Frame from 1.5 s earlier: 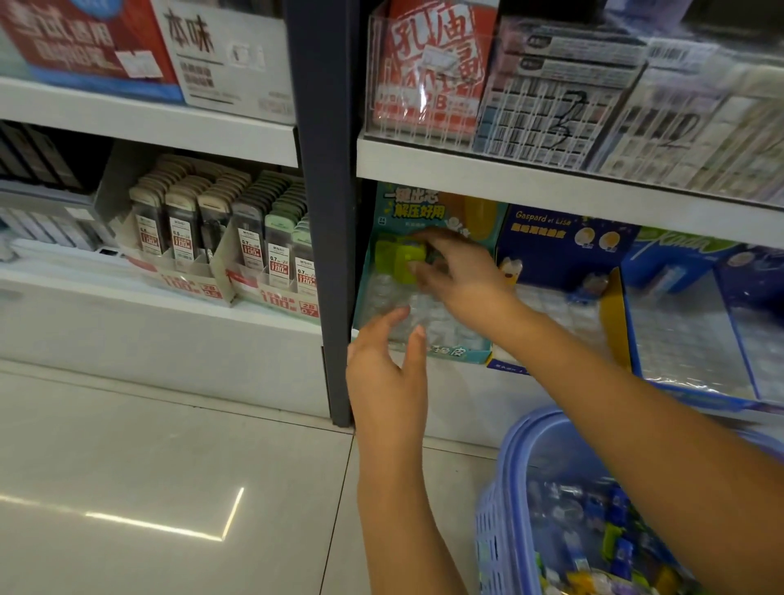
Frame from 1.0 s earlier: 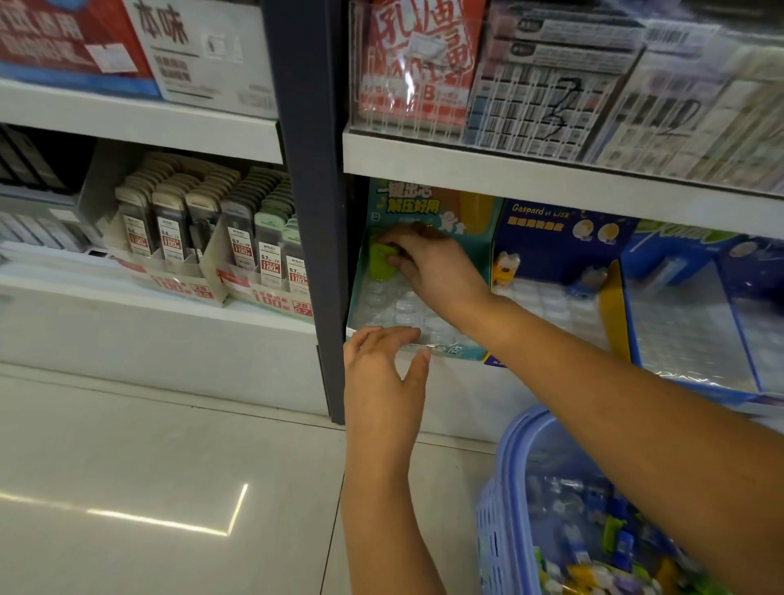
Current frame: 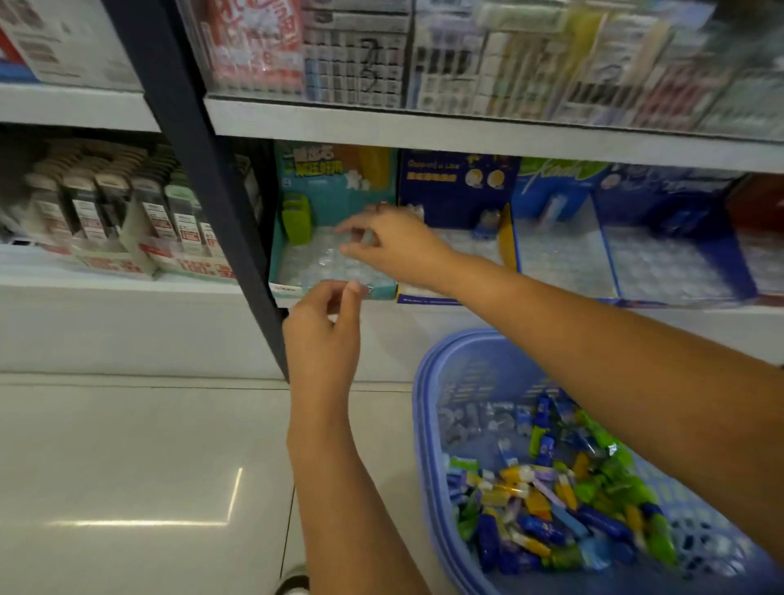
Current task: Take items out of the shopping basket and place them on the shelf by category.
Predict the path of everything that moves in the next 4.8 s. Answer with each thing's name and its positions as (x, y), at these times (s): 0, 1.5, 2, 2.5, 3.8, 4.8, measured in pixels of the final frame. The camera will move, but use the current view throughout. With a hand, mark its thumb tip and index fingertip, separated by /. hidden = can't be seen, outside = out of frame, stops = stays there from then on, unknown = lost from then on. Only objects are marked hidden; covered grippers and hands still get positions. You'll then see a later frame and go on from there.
yellow milk-carton eraser: hidden (558, 382) (523, 257) (460, 226) hidden hidden
yellow milk-carton eraser: hidden (528, 376) (452, 280) (423, 259) (413, 242) (416, 229)
left hand: (353, 279)/(367, 289) (554, 382)/(565, 399) (473, 281)/(485, 272) (452, 235)/(460, 241) (410, 240)/(409, 231) (462, 280)/(457, 271)
right hand: (339, 244)/(338, 236) (550, 399)/(537, 375) (528, 261)/(524, 243) (465, 227)/(453, 217) (428, 212)/(426, 212) (423, 225)/(415, 204)

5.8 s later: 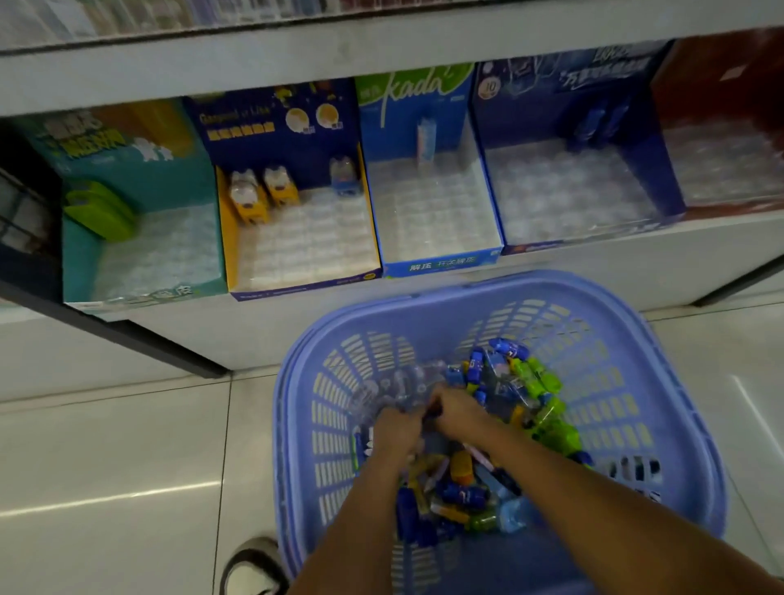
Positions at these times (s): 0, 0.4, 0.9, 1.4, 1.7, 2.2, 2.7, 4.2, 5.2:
blue milk-carton eraser: hidden hidden (446, 377) (320, 170) (315, 179) stops
blue milk-carton eraser: hidden hidden (383, 354) (285, 283) (282, 278) (282, 271) (344, 174) (345, 185) (345, 185)
left hand: (422, 407)/(423, 428) (423, 393)/(418, 413) (408, 328)/(399, 349) (301, 262)/(310, 274) (298, 258)/(306, 270) (306, 267)/(298, 240) (356, 283)/(347, 248) (453, 422)/(450, 441) (493, 358)/(493, 373)
right hand: (427, 418)/(425, 408) (462, 386)/(446, 358) (426, 373)/(429, 364) (319, 160)/(319, 138) (311, 167)/(307, 146) (273, 231)/(285, 223) (355, 169)/(348, 146) (465, 409)/(483, 416) (489, 367)/(502, 380)

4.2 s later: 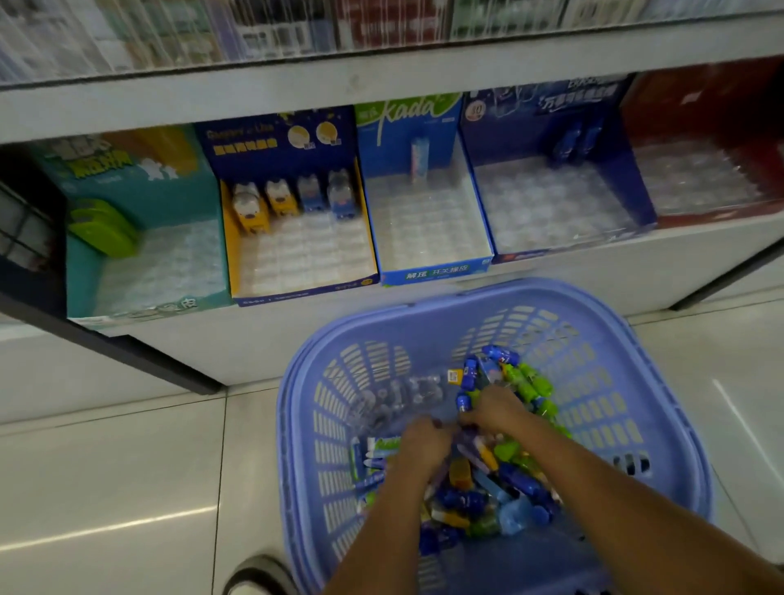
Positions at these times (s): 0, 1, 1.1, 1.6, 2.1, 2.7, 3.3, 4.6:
blue Pepsi bottle eraser: hidden (495, 359) (516, 347) (610, 297) (637, 142) (598, 154) stops
blue Pepsi bottle eraser: hidden (461, 373) (485, 366) (570, 311) (555, 236) (548, 245) (565, 215) (592, 153)
left hand: (450, 428)/(449, 447) (487, 362)/(488, 376) (513, 351)/(517, 363) (595, 289)/(594, 300) (559, 202)/(570, 229) (543, 213)/(559, 235) (550, 203)/(558, 198) (577, 248)/(570, 231)
right hand: (461, 415)/(479, 422) (484, 371)/(496, 384) (506, 366)/(529, 373) (614, 262)/(592, 254) (642, 129)/(646, 116) (602, 143)/(606, 130) (569, 185)/(563, 193) (580, 145)/(585, 135)

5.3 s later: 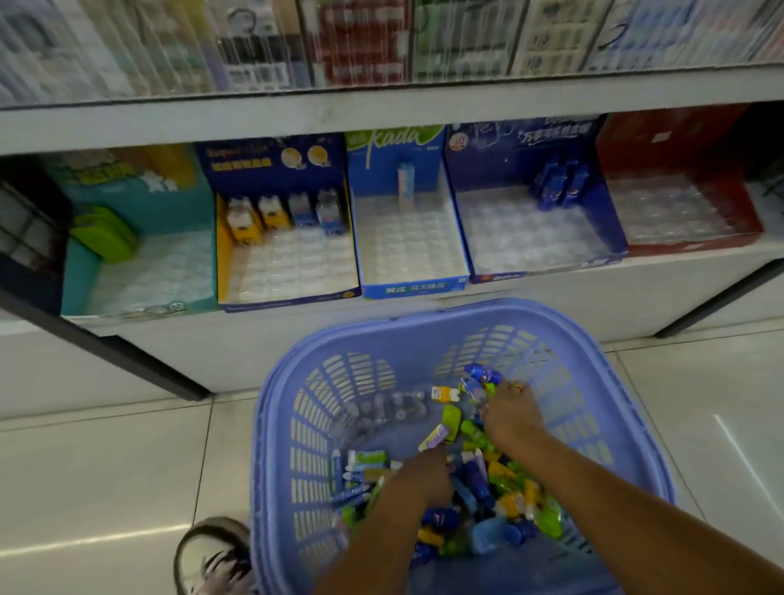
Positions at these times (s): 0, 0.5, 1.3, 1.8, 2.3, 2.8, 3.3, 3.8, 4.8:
green 7-Up bottle eraser: hidden (490, 381) (425, 287) (444, 261) (503, 170) (462, 178) stops
green 7-Up bottle eraser: hidden hidden (370, 317) (385, 296) (446, 286) (444, 277) (454, 267) (469, 255) (480, 183)
left hand: (445, 486)/(455, 443) (461, 435)/(453, 459) (400, 286)/(418, 311) (416, 280)/(433, 288) (436, 255)/(480, 266) (440, 256)/(472, 257) (451, 264)/(460, 249) (488, 263)/(477, 232) (489, 268)/(483, 236)
right hand: (494, 394)/(509, 384) (480, 388)/(492, 378) (428, 277)/(410, 250) (455, 240)/(449, 228) (511, 167)/(504, 173) (463, 177)/(460, 168) (464, 188)/(473, 197) (480, 237)/(476, 228) (483, 175)/(484, 165)

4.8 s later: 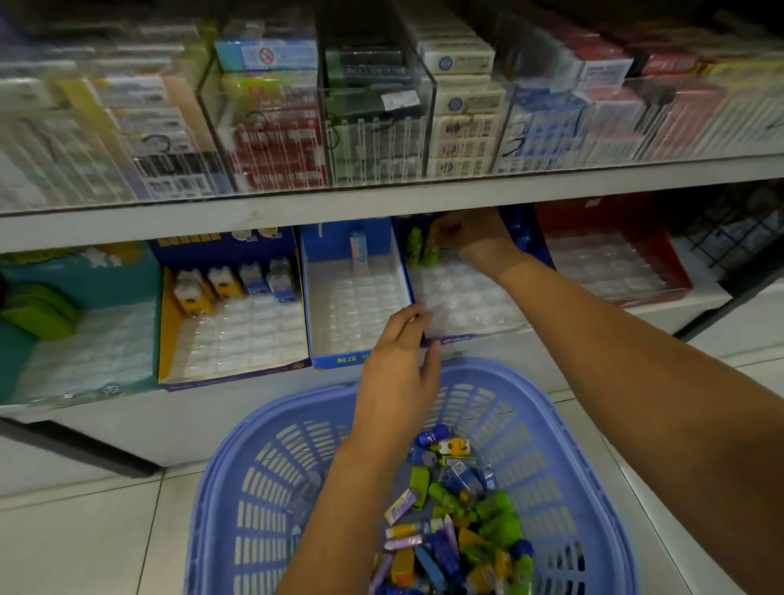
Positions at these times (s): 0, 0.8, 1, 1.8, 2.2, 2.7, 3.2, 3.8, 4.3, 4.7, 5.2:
green 7-Up bottle eraser: hidden hidden hidden (428, 358) (443, 301) (457, 238) stops
green 7-Up bottle eraser: hidden hidden hidden (402, 393) (404, 323) (420, 336) (414, 323) (413, 288) (432, 262) (418, 261) (420, 263)
left hand: (435, 336)/(430, 304) (418, 572)/(410, 515) (418, 557)/(411, 530) (418, 350)/(436, 366) (448, 326)/(440, 325) (407, 296)/(439, 323) (402, 310)/(435, 296) (425, 291)/(419, 274) (402, 316)/(406, 303) (418, 339)/(405, 304) (412, 333)/(404, 302)
right hand: (432, 240)/(434, 230) (492, 521)/(485, 507) (492, 519)/(485, 507) (436, 366)/(417, 349) (454, 293)/(439, 281) (454, 220)/(462, 215) (442, 238)/(456, 238) (426, 291)/(418, 277) (434, 254)/(441, 241) (417, 252)/(423, 235) (418, 257)/(422, 247)

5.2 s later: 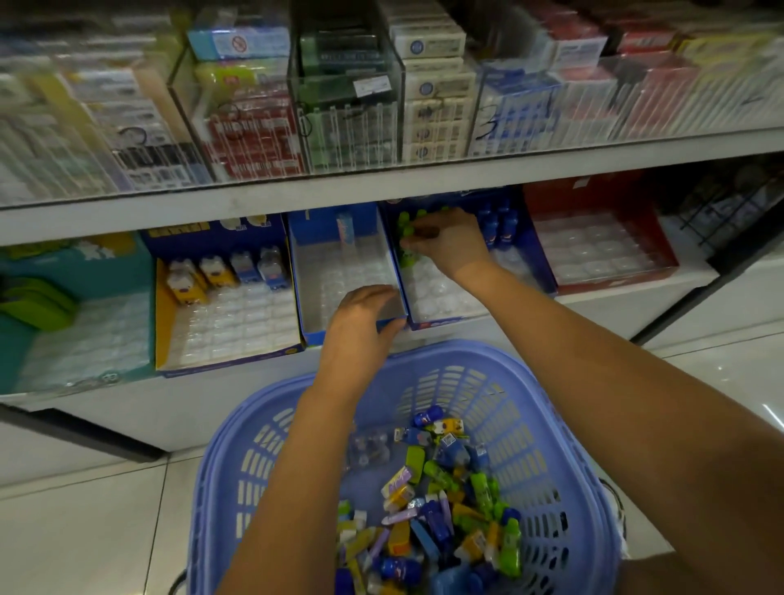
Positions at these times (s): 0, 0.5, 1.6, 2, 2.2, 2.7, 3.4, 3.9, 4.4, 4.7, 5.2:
green 7-Up bottle eraser: hidden hidden (473, 345) (456, 234) (431, 236) (426, 237) (427, 244) stops
green 7-Up bottle eraser: hidden (439, 480) (438, 394) (432, 303) (410, 292) (417, 286) (458, 238) (449, 241) stops
left hand: (401, 317)/(393, 287) (422, 469)/(426, 464) (440, 396)/(433, 401) (440, 297)/(437, 310) (413, 279)/(417, 295) (415, 291)/(426, 284) (466, 321)/(454, 280) (466, 337)/(451, 286) (432, 433)/(430, 439) (419, 525)/(429, 517) (426, 531)/(425, 522)
right hand: (406, 242)/(411, 232) (463, 464)/(471, 462) (477, 353)/(465, 323) (452, 238)/(457, 213) (432, 242)/(432, 217) (428, 249)/(431, 218) (456, 227)/(468, 229) (443, 234)/(459, 232) (444, 393)/(466, 396) (486, 558)/(466, 555) (456, 528)/(448, 506)

